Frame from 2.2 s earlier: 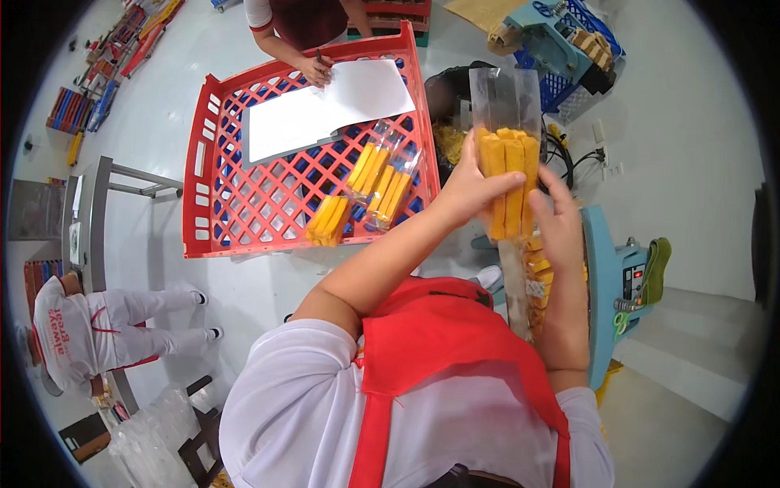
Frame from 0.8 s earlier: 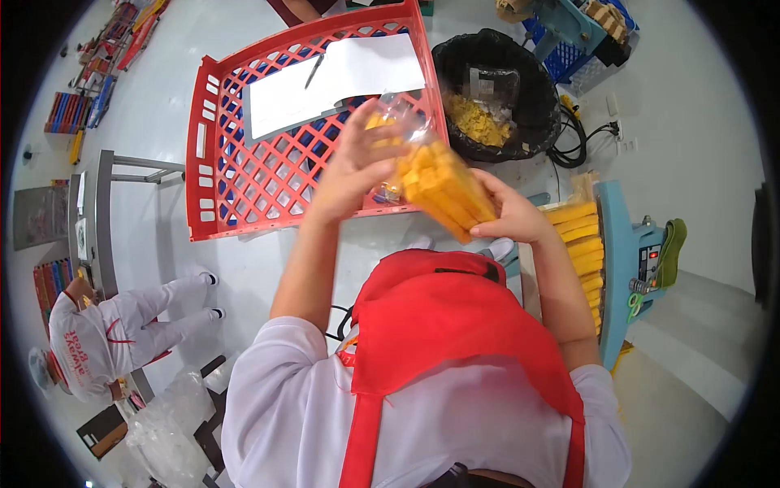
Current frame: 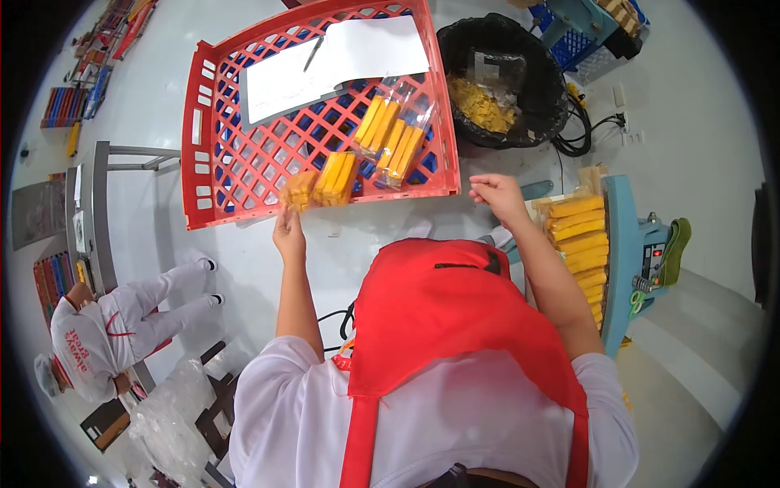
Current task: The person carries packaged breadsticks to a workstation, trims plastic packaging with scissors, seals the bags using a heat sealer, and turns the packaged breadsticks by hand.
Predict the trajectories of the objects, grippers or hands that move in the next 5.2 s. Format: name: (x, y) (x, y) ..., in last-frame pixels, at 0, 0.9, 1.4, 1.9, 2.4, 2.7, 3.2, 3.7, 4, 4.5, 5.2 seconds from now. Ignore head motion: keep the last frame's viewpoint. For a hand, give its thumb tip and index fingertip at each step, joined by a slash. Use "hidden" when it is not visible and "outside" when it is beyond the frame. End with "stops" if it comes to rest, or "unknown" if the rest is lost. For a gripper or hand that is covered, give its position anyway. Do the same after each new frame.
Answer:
clear bag of yellow breadsticks: (403, 148) (403, 148) (404, 133) (414, 98) (462, 95) (451, 121) (491, 67) (426, 94) (460, 76) (453, 82) (427, 111)
left hand: (290, 211)/(284, 201) (411, 157)/(404, 131) (411, 156)/(379, 125) (432, 120)/(365, 63) (450, 99)/(440, 17) (410, 131)/(447, 35) (449, 118)/(418, 47) (448, 121)/(408, 54) (458, 138)/(439, 72) (463, 137)/(444, 77) (396, 98)/(434, 68)
right hand: (477, 183)/(467, 182) (506, 177)/(504, 164) (487, 181)/(479, 170) (482, 118)/(438, 124) (517, 120)/(457, 121) (500, 135)/(429, 148) (532, 125)/(496, 93) (475, 143)/(477, 77) (480, 145)/(501, 65) (482, 149)/(524, 68) (487, 162)/(497, 89)

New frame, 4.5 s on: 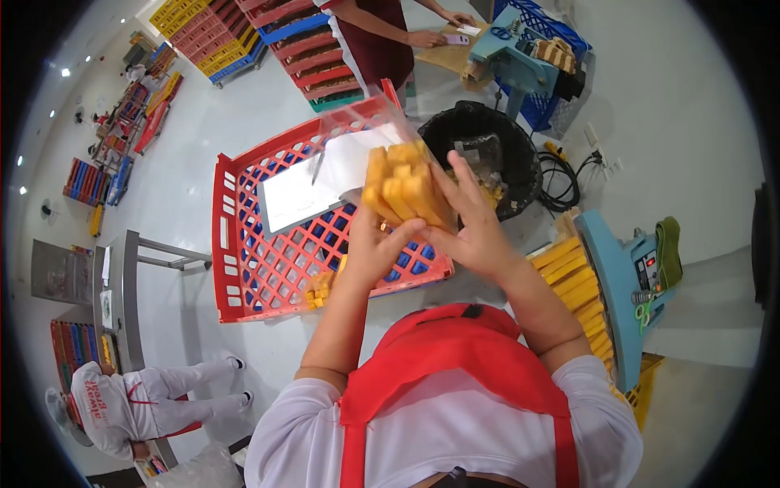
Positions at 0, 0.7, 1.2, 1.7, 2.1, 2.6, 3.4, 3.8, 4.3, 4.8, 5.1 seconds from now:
clear bag of yellow breadsticks: (405, 185) (390, 211) (393, 196) (438, 200) (458, 252) (452, 218) (394, 255) (389, 260) (408, 248) (420, 271) (420, 271)
clear bag of yellow breadsticks: (371, 223) (371, 223) (371, 223) (371, 223) (371, 223) (371, 223) (371, 223) (371, 223) (379, 209) (353, 190) (373, 191)
left hand: (418, 221)/(401, 183) (369, 205)/(394, 177) (368, 195)/(394, 172) (464, 244)/(388, 168) (468, 276)/(389, 189) (424, 186)/(461, 186) (392, 220)/(425, 218) (379, 253)/(392, 256) (390, 233)/(364, 209) (371, 215)/(342, 187) (380, 212)/(349, 166)
right hand: (433, 226)/(440, 163) (432, 234)/(432, 182) (448, 243)/(448, 197) (477, 197)/(449, 181) (475, 197)/(445, 181) (425, 173)/(419, 183) (428, 262)/(393, 206) (407, 272)/(400, 236) (406, 272)/(419, 250) (407, 206)/(391, 218) (424, 193)/(397, 198)

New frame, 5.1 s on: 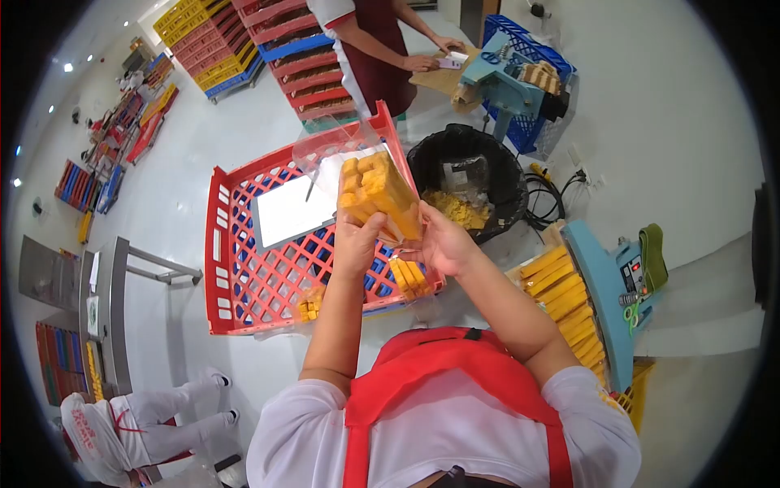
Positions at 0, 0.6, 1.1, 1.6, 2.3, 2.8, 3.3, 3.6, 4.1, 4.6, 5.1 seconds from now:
clear bag of yellow breadsticks: (379, 195) (460, 248) (422, 179) (430, 199) (417, 165) (437, 213) (416, 214) (436, 219) (429, 226) (384, 194) (400, 210)
left hand: (386, 215)/(355, 174) (456, 290)/(416, 180) (418, 189)/(398, 145) (452, 237)/(401, 155) (410, 195)/(368, 149) (442, 233)/(364, 168) (430, 232)/(391, 175) (414, 200)/(445, 197) (405, 206)/(434, 202) (373, 211)/(353, 161) (372, 211)/(356, 147)
right hand: (423, 202)/(398, 207) (479, 205)/(436, 197) (494, 219)/(464, 190) (481, 197)/(441, 198) (476, 198)/(441, 181) (446, 244)/(443, 187) (445, 246)/(446, 172) (417, 181)/(406, 193) (408, 187)/(397, 201) (448, 201)/(416, 205) (443, 208)/(403, 212)

